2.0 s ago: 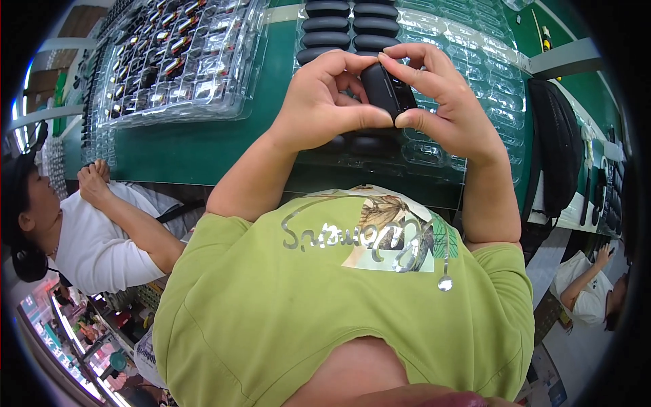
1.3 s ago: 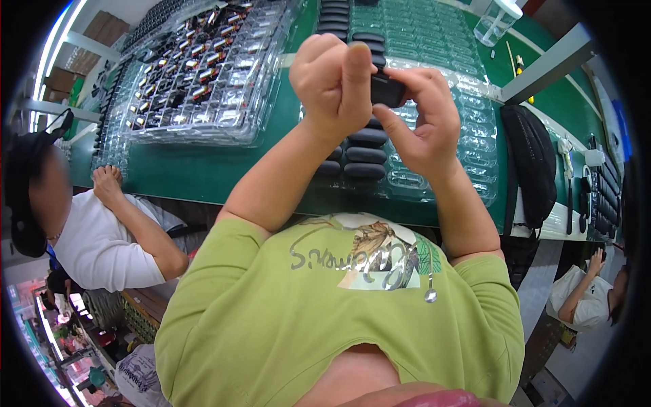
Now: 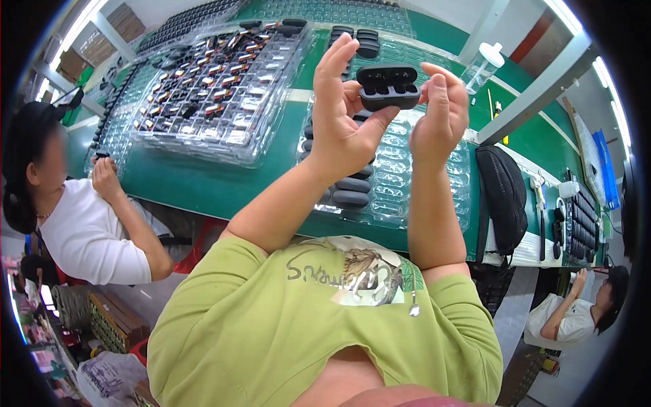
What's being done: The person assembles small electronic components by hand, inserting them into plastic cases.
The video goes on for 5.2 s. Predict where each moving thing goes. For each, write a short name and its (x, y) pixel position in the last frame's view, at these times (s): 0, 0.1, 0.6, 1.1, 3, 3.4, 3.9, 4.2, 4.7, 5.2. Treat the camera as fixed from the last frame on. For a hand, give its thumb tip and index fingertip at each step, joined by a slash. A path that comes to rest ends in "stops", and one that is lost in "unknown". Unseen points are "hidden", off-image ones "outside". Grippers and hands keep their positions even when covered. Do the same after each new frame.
black earbud charging case: (389, 90) (374, 113) (357, 145) (364, 86) (363, 75) stops
black earbud charging case: (289, 30) (289, 30) (289, 30) (289, 30) (294, 31) (302, 43) (331, 131) (327, 127) (338, 130) (350, 134)
black insert with battery and circuit board: hidden hidden hidden hidden hidden hidden (220, 107) (220, 107) (214, 101) (404, 107)
left hand: (395, 114)/(360, 47) (381, 131)/(347, 58) (361, 164)/(341, 100) (345, 140)/(320, 94) (281, 34)/(284, 27) (313, 35)/(306, 38) (347, 118)/(353, 114) (355, 140)/(355, 111) (360, 135)/(353, 111) (349, 136)/(344, 120)
right hand: (436, 75)/(416, 72) (406, 93)/(383, 90) (368, 148)/(365, 141) (372, 92)/(376, 84) unknown

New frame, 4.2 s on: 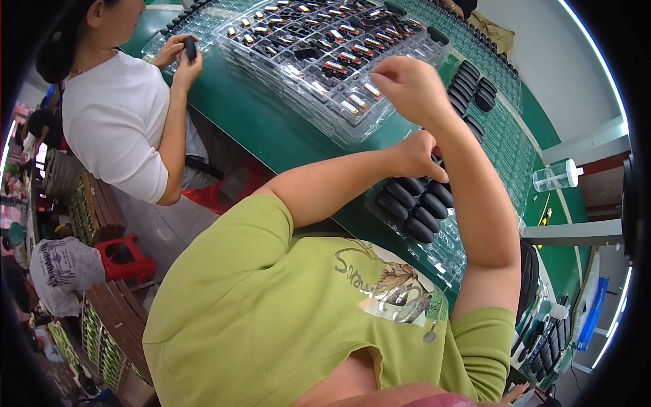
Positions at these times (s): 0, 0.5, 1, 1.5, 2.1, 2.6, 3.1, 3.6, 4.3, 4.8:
black earbud charging case: (437, 158) (446, 168) (455, 178) (471, 191) (468, 208) (470, 211) (475, 215) (472, 217) (469, 225) (465, 219)
black insert with battery and circuit board: (336, 69) (338, 59) (501, 183) (480, 212) (466, 217) (466, 214) (468, 217) (466, 219) (462, 228) (466, 225)
left hand: (447, 181)/(458, 155) (448, 177)/(454, 152) (444, 174)/(446, 157) (459, 168)/(467, 162) (442, 220)/(465, 191) (444, 223)/(466, 191) (446, 232)/(473, 192) (441, 234)/(464, 200) (433, 240)/(460, 207) (434, 237)/(458, 203)
right hand: (375, 77)/(376, 73) (343, 68)/(353, 60) (503, 187)/(505, 176) (495, 208)/(488, 204) (481, 209)/(476, 200) (454, 227)/(477, 198) (454, 231)/(480, 203) (451, 235)/(479, 207) (449, 242)/(476, 217) (453, 239)/(481, 214)

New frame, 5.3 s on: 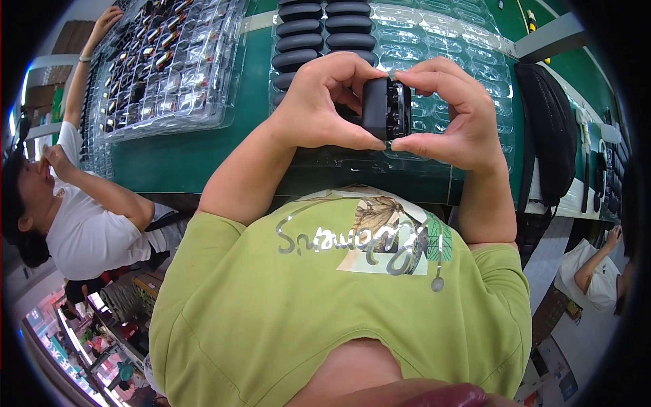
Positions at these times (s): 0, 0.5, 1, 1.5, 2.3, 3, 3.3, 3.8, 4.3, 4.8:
left hand: (376, 147)/(383, 82) (378, 150)/(387, 84) (385, 142)/(390, 80) (377, 147)/(383, 86) (382, 140)/(385, 75) (378, 139)/(383, 71) (381, 142)/(387, 76) (379, 142)/(388, 77) (380, 139)/(390, 74) (384, 135)/(391, 62)
right hand: (398, 140)/(403, 82) (399, 138)/(405, 79) (401, 131)/(407, 74) (396, 143)/(398, 84) (397, 134)/(402, 72) (403, 133)/(411, 69) (400, 136)/(405, 76) (402, 137)/(411, 85) (399, 133)/(407, 72) (399, 130)/(409, 73)

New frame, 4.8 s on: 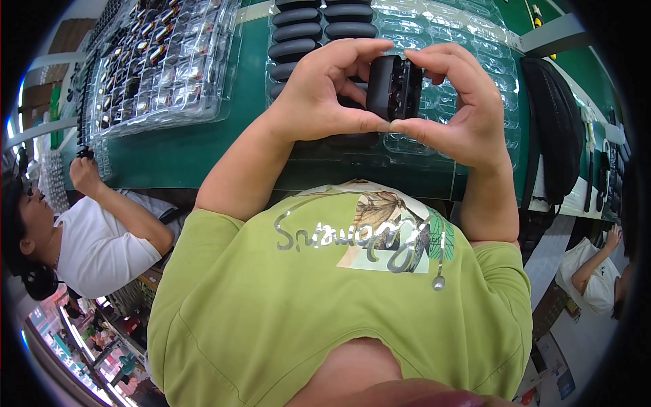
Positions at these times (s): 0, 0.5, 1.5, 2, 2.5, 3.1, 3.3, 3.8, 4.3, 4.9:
black earbud charging case: (381, 88) (378, 98) (374, 92) (378, 98) (383, 104) (383, 103) (379, 95) (379, 100) (383, 99) (385, 100)
black insert with battery and circuit board: (403, 89) (399, 98) (400, 97) (399, 97) (401, 103) (403, 101) (408, 97) (400, 102) stops
left hand: (386, 128)/(393, 52) (379, 140)/(383, 68) (377, 135)/(382, 64) (379, 139)/(386, 68) (383, 144)/(387, 76) (378, 142)/(390, 69) (379, 138)/(388, 66) (378, 141)/(386, 68) (382, 139)/(384, 68) (381, 145)/(387, 69)
right hand: (401, 123)/(412, 63) (400, 130)/(406, 67) (405, 134)/(409, 72) (401, 130)/(408, 70) (401, 136)/(407, 75) (402, 130)/(411, 70) (411, 129)/(420, 69) (401, 135)/(407, 75) (394, 136)/(398, 67) (398, 139)/(399, 68)

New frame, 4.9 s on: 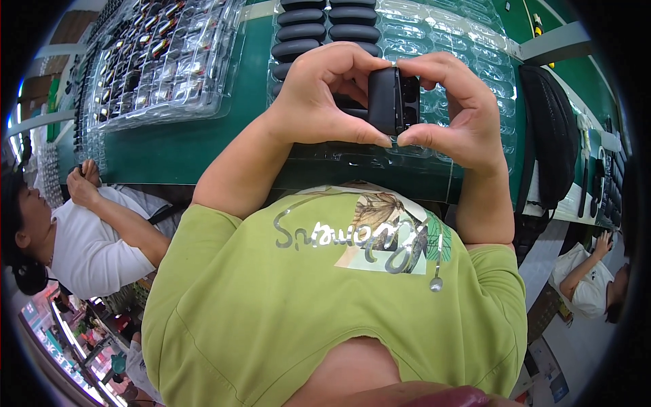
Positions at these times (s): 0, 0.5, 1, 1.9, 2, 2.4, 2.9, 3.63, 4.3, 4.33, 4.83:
black earbud charging case: (386, 101) (390, 89) (379, 59) hidden hidden hidden (320, 89) (285, 125) (303, 33) (304, 24) outside
left hand: (380, 145)/(388, 70) (389, 135)/(386, 59) (381, 64)/(363, 32) unknown
right hand: (397, 140)/(401, 69) (396, 128)/(396, 61) (384, 94)/(399, 61) unknown

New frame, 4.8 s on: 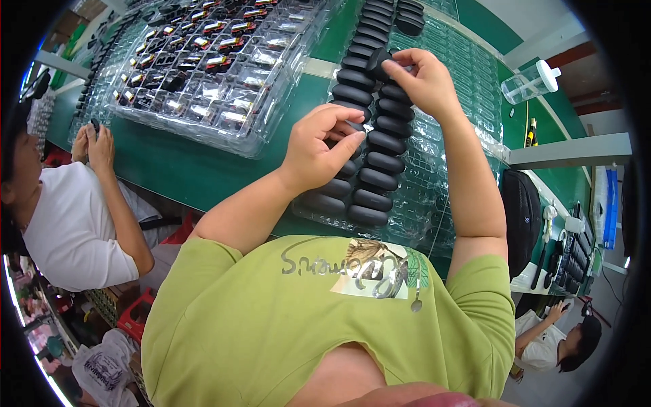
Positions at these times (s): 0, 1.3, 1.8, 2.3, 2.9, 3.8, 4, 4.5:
black earbud charging case: (380, 64) (393, 49) (393, 49) (393, 49) hidden hidden hidden hidden
black earbud charging case: hidden outside outside outside (317, 150) (136, 134) (137, 128) (156, 126)
black insert with battery and circuit board: hidden hidden hidden hidden hidden (185, 80) (185, 80) (197, 59)
left hand: (358, 136)/(360, 116) (363, 133)/(363, 118) (281, 4)/outside (335, 4)/outside (353, 156)/(351, 120) (276, 143)/(232, 67) (272, 140)/(230, 64) (283, 146)/(240, 70)
right hand: (386, 62)/(396, 59) (413, 42)/(414, 34) (434, 144)/(430, 132) (428, 132)/(421, 119) (382, 103)/(364, 80) (225, 72)/(216, 59) (209, 76)/(207, 71) (204, 62)/(203, 57)

